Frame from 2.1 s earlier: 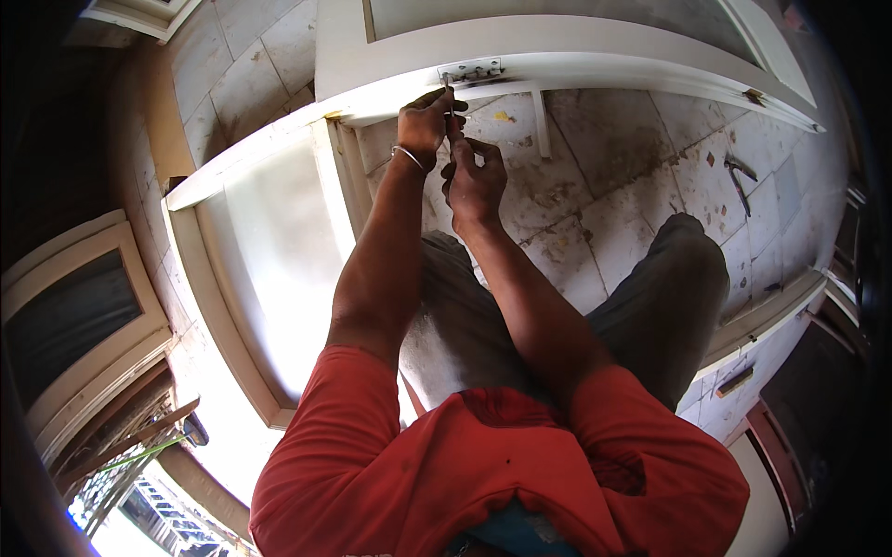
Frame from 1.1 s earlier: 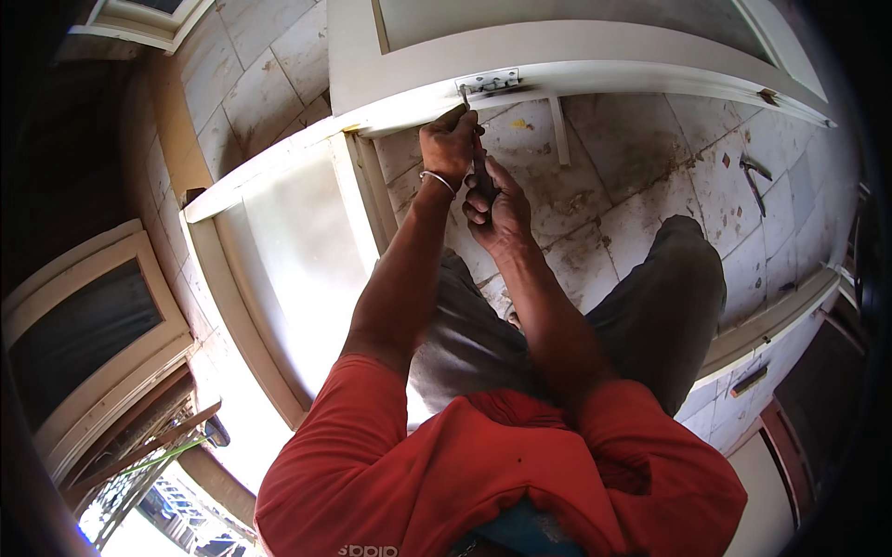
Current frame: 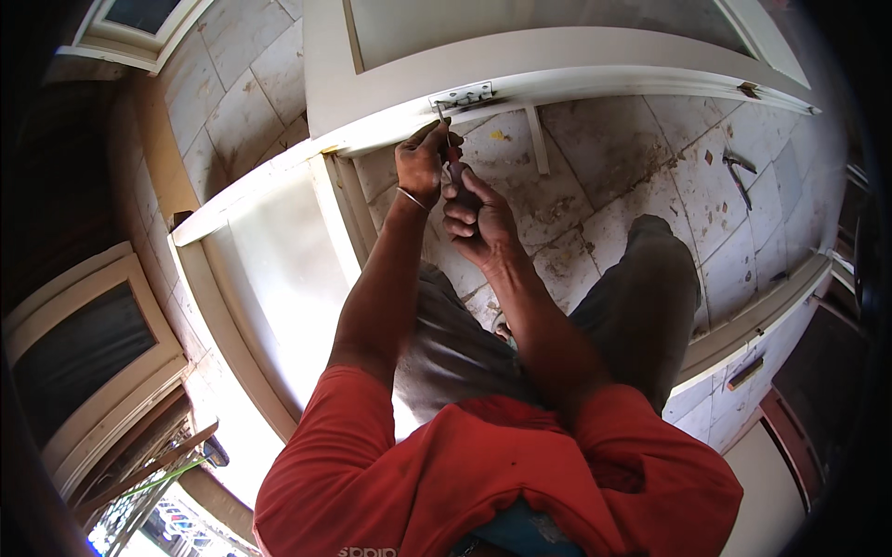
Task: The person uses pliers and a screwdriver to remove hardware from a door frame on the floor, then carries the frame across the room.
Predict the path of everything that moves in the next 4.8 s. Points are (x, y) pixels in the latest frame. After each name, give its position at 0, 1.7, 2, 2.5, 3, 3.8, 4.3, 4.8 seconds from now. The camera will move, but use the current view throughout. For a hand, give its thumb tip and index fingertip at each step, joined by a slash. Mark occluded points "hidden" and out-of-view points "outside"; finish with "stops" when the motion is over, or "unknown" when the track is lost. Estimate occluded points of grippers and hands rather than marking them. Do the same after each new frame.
red-collared screwdriver: (454, 164) (464, 169) (467, 168) (455, 165) (453, 162) (471, 162) (477, 167) (508, 188)
right hand: (475, 170)/(461, 170) (484, 177)/(469, 177) (485, 176)/(471, 179) (468, 175)/(456, 179) (447, 177)/(449, 171) (458, 177)/(470, 172) (456, 175)/(472, 163) (646, 170)/(645, 148)

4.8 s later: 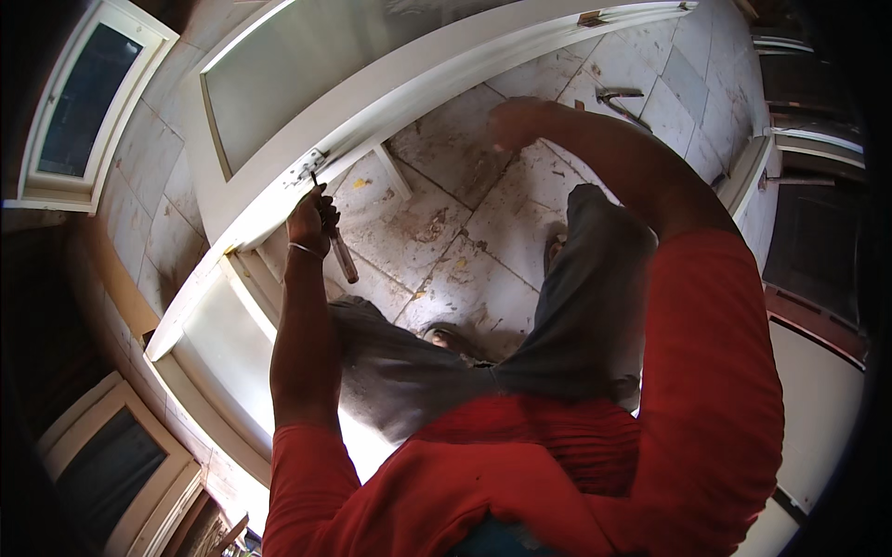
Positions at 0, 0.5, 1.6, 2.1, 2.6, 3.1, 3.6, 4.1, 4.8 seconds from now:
red-collared screwdriver: (334, 237) (370, 214) (446, 223) hidden hidden hidden hidden hidden hidden
black-handled pincer pliers: (620, 103) (604, 103) outside (355, 198) (332, 203) (341, 204) (338, 240) (342, 215) (337, 209)
left hand: (307, 194)/(318, 191) (339, 195)/(342, 195) (247, 266)/(212, 267) (268, 281)/(228, 280) stops
right hand: (491, 152)/(486, 133) (613, 131)/(615, 118) outside (370, 209)/(368, 188) (346, 216)/(346, 194) (348, 219)/(346, 200) (358, 245)/(352, 217) (360, 231)/(363, 216) (374, 225)/(356, 200)

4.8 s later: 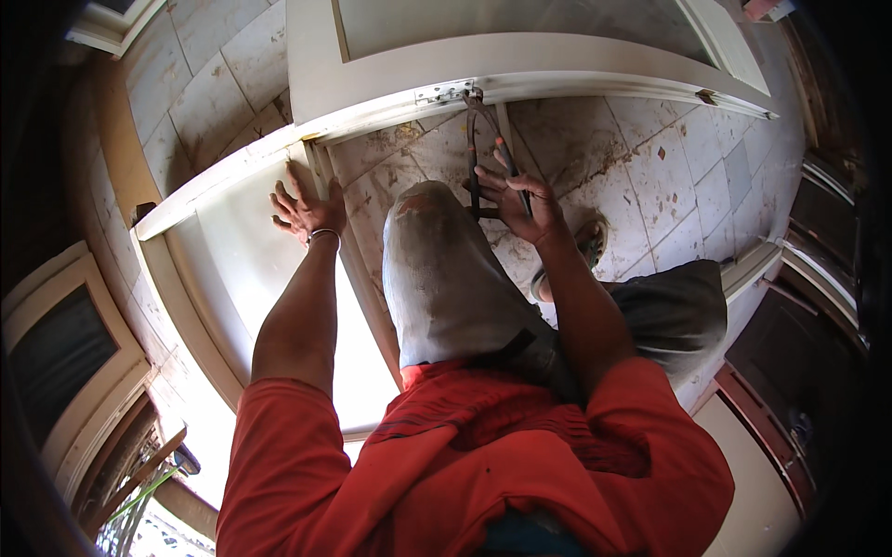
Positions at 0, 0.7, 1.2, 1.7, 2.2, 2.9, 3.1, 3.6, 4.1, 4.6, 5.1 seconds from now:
black-handled pincer pliers: (489, 150) (483, 147) (500, 147) (460, 153) (462, 148) (452, 144) (474, 132) (448, 136) (474, 152) (466, 153) (477, 151)
right hand: (513, 182)/(496, 148) (504, 163)/(489, 146) (501, 175)/(497, 149) (485, 173)/(461, 142) (473, 161)/(462, 137) (450, 160)/(449, 138) (473, 171)/(473, 136) (444, 164)/(456, 142) (463, 173)/(465, 150) (457, 178)/(465, 158) (480, 167)/(470, 136)

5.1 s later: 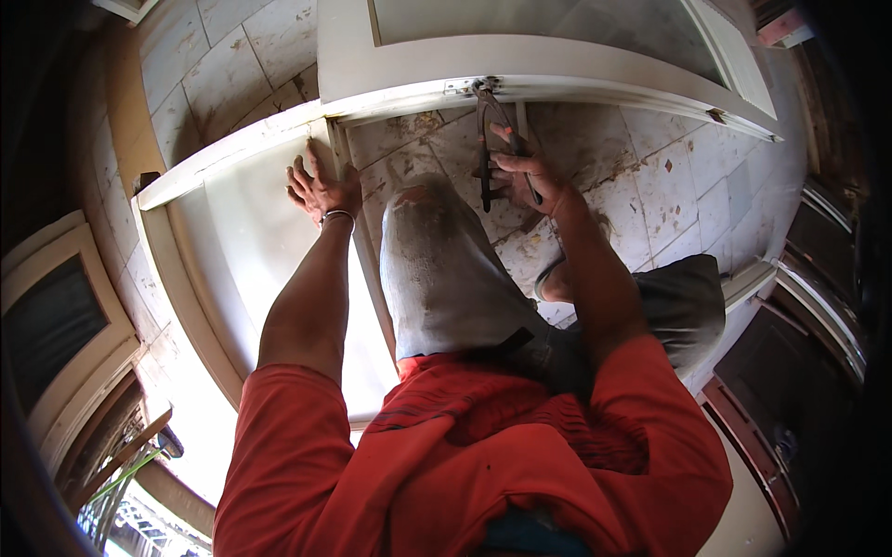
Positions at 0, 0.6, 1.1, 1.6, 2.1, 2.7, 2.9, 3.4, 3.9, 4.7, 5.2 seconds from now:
black-handled pincer pliers: (499, 145) (486, 143) (487, 134) (471, 143) (522, 148) (526, 161) (519, 153) (516, 132) (511, 129) (514, 128) (546, 112)
right hand: (502, 160)/(492, 130) (475, 145)/(470, 144) (476, 151)/(488, 138) (454, 159)/(466, 152) (514, 158)/(509, 148) (528, 174)/(525, 151) (526, 180)/(522, 148) (518, 174)/(520, 135) (512, 160)/(518, 126) (508, 160)/(517, 134) (562, 135)/(560, 123)

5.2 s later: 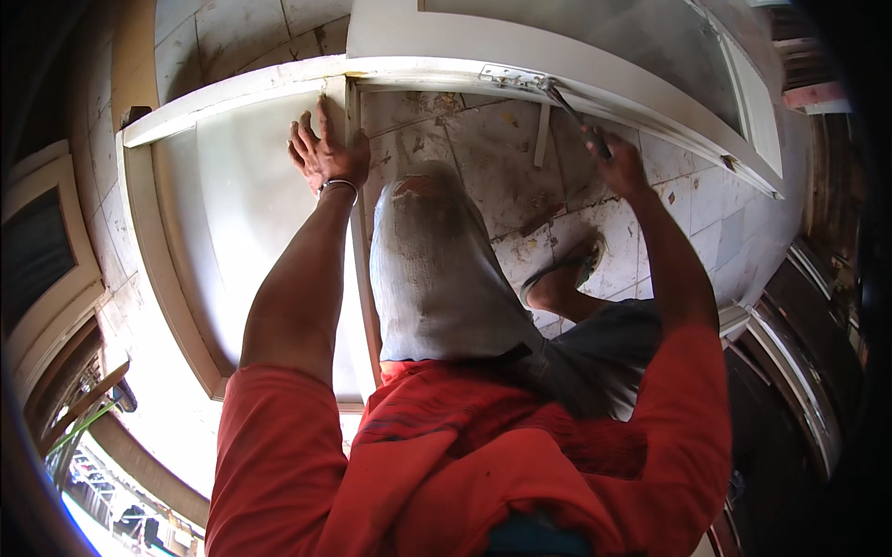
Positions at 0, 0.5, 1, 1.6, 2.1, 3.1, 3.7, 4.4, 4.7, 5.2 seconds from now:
red-collared screwdriver: (538, 221) (538, 221) (537, 192) (534, 155) (510, 140) (544, 201) (544, 201) (544, 201) (530, 181) (506, 148)
black-handled pincer pliers: (580, 121) (547, 172) (521, 186) (532, 185) (532, 185) (514, 172) (514, 149) (513, 143) (550, 217) (550, 217)
left hand: (358, 134)/(320, 97) (357, 132)/(319, 96) (390, 130)/(335, 82) (473, 86)/(473, 9) (473, 79)/(476, 15) (481, 82)/(486, 17) unknown
right hand: (585, 147)/(586, 134) (544, 201)/(539, 184) (507, 201)/(529, 193) (525, 170)/(536, 159) (498, 163)/(507, 154) (493, 190)/(508, 178) (511, 171)/(495, 134) (486, 161)/(479, 138) (515, 189)/(534, 178) (492, 164)/(499, 151)

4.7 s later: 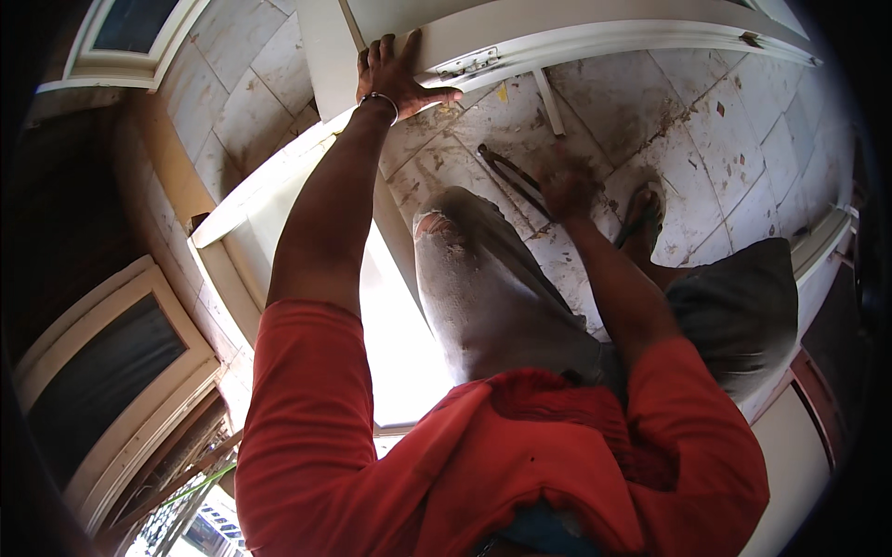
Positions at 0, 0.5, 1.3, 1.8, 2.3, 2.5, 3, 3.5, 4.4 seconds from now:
red-collared screwdriver: (538, 155) (491, 135) (472, 134) (467, 134) (471, 129) (472, 133) (469, 136) (470, 134) (486, 127)
left hand: (456, 99)/(416, 28) (447, 106)/(402, 34) (447, 106)/(407, 32) (447, 106)/(411, 31) (445, 103)/(409, 32) (443, 102)/(406, 31) (423, 45)/(391, 33) (414, 36)/(395, 34) (431, 48)/(396, 31)
right hand: (541, 169)/(554, 149) (495, 155)/(501, 140) (481, 141)/(475, 144) (484, 144)/(466, 148) (463, 155)/(465, 136) (492, 136)/(479, 135) (484, 133)/(466, 138) (477, 138)/(459, 138) (486, 158)/(490, 151)

